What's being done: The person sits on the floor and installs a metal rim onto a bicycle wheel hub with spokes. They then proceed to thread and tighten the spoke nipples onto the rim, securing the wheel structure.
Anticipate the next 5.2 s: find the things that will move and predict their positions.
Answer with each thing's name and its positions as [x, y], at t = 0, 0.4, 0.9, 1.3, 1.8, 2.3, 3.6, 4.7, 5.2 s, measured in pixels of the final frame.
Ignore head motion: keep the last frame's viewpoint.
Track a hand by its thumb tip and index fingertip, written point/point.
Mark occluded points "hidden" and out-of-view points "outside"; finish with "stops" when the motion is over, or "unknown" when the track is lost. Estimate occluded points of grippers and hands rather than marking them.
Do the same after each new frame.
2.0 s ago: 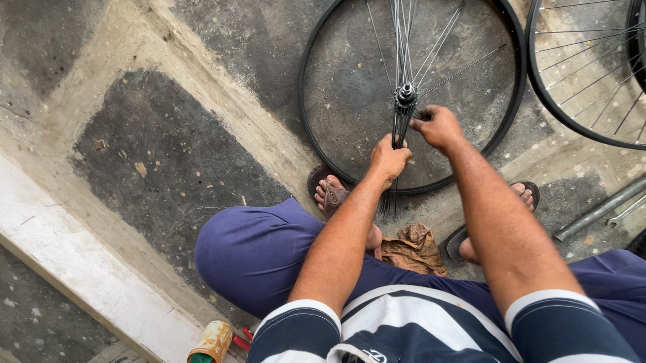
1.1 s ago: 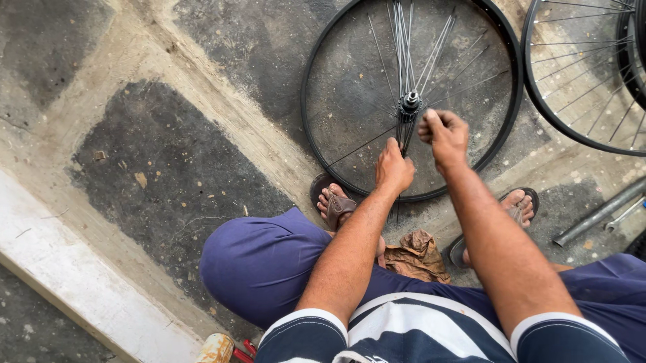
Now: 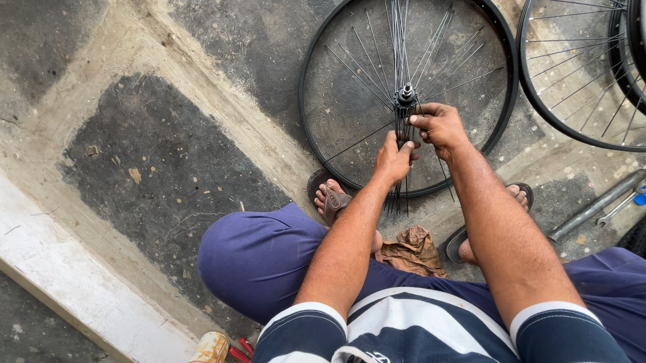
black metal bicycle rim: [408, 88] [408, 88] [408, 88] [408, 88] [408, 88] [408, 88] [406, 87] [440, 118] [480, 164]
left hand: [410, 143]/[407, 138] [411, 144]/[408, 138] [410, 138]/[410, 141] [414, 139]/[410, 137] [416, 138]/[409, 137] [411, 140]/[410, 140] [430, 157]/[409, 136] [443, 144]/[412, 120] [443, 145]/[413, 125]
right hand: [413, 118]/[414, 110] [416, 113]/[418, 116] [422, 116]/[429, 114] [414, 120]/[415, 111] [415, 116]/[416, 108] [428, 138]/[444, 125] [465, 162]/[477, 163] [576, 123]/[555, 142] [624, 142]/[615, 137]

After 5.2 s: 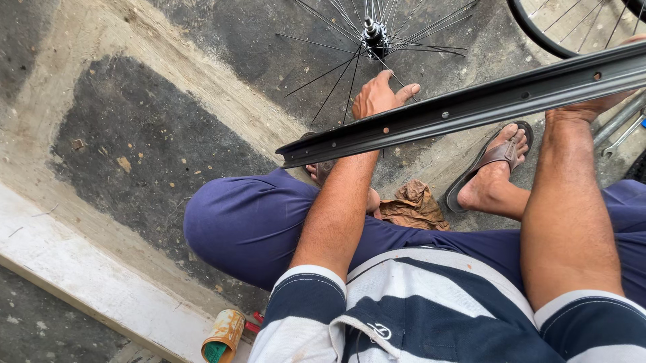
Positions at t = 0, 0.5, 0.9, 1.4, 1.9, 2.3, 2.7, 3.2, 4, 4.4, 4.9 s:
black metal bicycle rim: [469, 106] [469, 113] [473, 122] [475, 116] [458, 93] [426, 77] [430, 83] [412, 88] [422, 20] [393, 71] [474, 74]
wheel hub with spokes: [376, 37] [374, 36] [372, 38] [373, 37] [383, 27] [378, 16] [378, 18] [379, 13] [377, 11] [363, 40] [372, 30]
left hand: [420, 89]/[388, 74] [419, 87]/[388, 72] [418, 90]/[388, 74] [419, 88]/[388, 74] [423, 76]/[394, 59] [419, 66]/[392, 56] [418, 65]/[397, 56] [421, 71]/[389, 51] [421, 64]/[391, 46] [409, 85]/[378, 69] [412, 80]/[384, 70]
right hand: [625, 52]/[614, 48] [599, 51]/[601, 47] [616, 53]/[610, 46] [636, 50]/[616, 48] outside/[631, 15] outside/[594, 19] outside/[618, 6] outside/[608, 4] outside/[577, 8] [554, 18]/[546, 29] [631, 11]/[600, 39]

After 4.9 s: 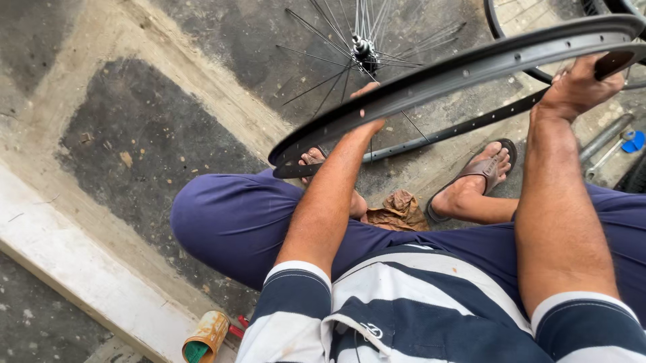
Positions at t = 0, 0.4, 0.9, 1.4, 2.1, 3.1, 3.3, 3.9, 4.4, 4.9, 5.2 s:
black metal bicycle rim: [459, 96] [472, 120] [473, 132] [449, 118] [393, 101] [451, 88] [450, 97] [448, 97] [449, 100] [436, 89] [431, 85]
wheel hub with spokes: [364, 53] [362, 58] [362, 62] [361, 59] [362, 36] [351, 55] [355, 58] stops
left hand: [402, 100]/[376, 91] [401, 102]/[373, 88] [401, 104]/[373, 90] [397, 101]/[372, 86] [397, 85]/[375, 72] [383, 94]/[370, 97] [378, 95]/[369, 90] [387, 92]/[365, 87] [392, 91]/[366, 84] [388, 99]/[374, 99] [393, 96]/[377, 92]
right hand: [598, 42]/[574, 68] [602, 38]/[585, 62] [607, 35]/[597, 58] [606, 27]/[601, 51] [564, 35]/[559, 52] [568, 39]/[560, 55] [569, 43]/[561, 54] [567, 49]/[557, 39] [569, 48]/[555, 38] [557, 28]/[546, 45] [553, 23]/[541, 36]

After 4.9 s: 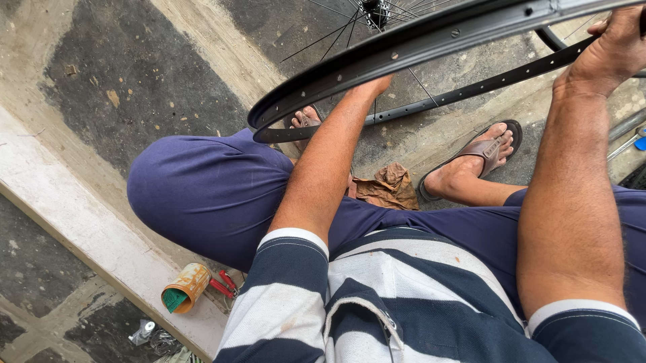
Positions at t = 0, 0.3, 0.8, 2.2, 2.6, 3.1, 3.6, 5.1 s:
black metal bicycle rim: [464, 58] [459, 53] [455, 52] [398, 11] [399, 12] [398, 9] [401, 9] outside
wheel hub with spokes: [376, 10] [375, 9] [375, 9] [377, 7] [378, 7] [380, 6] [381, 5] outside
left hand: [406, 63]/[390, 60] [412, 60]/[394, 52] [408, 65]/[390, 57] [408, 67]/[385, 49] [408, 67]/[387, 50] [408, 69]/[387, 50] [402, 72]/[387, 54] [379, 85]/[396, 63]
right hand: [629, 1]/[608, 21] outside/[606, 8] [622, 1]/[604, 21] outside outside outside outside [636, 146]/outside

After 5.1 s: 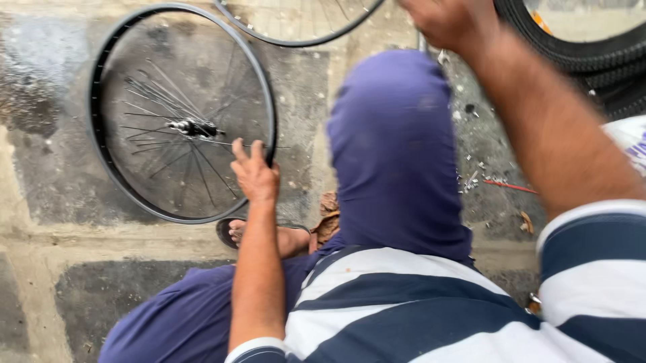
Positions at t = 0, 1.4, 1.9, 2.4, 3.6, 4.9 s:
black metal bicycle rim: [183, 113] [188, 99] [186, 107] [189, 106] [189, 102] [196, 114]
wheel hub with spokes: [195, 128] [204, 104] [201, 105] [209, 102] [206, 100] [212, 106]
left hand: [272, 163]/[264, 145] [277, 160]/[268, 138] [280, 159]/[270, 137] [279, 160]/[272, 136] [278, 158]/[270, 135] [283, 162]/[275, 137]
right hand: [429, 24]/[434, 13] [562, 83]/[553, 92] [559, 84]/[551, 88] [494, 109]/[524, 102] [428, 140]/[458, 115] [481, 157]/[492, 153]

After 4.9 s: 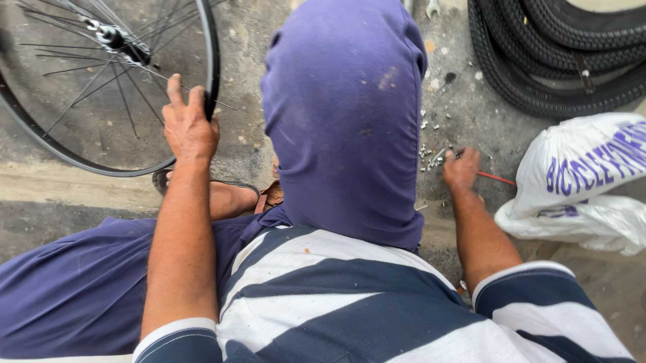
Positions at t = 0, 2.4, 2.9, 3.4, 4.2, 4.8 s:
black metal bicycle rim: [99, 48] [66, 34] [76, 40] [71, 26] [128, 55] [129, 57]
wheel hub with spokes: [121, 42] [76, 27] [82, 34] [75, 27] [150, 61] [148, 63]
small metal spoke nipple: [451, 152] hidden hidden hidden [273, 85] [272, 84]
left hand: [214, 122]/[204, 92] [188, 88]/[187, 58] [193, 87]/[182, 53] [192, 83]/[173, 43] [236, 110]/[221, 77] [236, 112]/[221, 77]

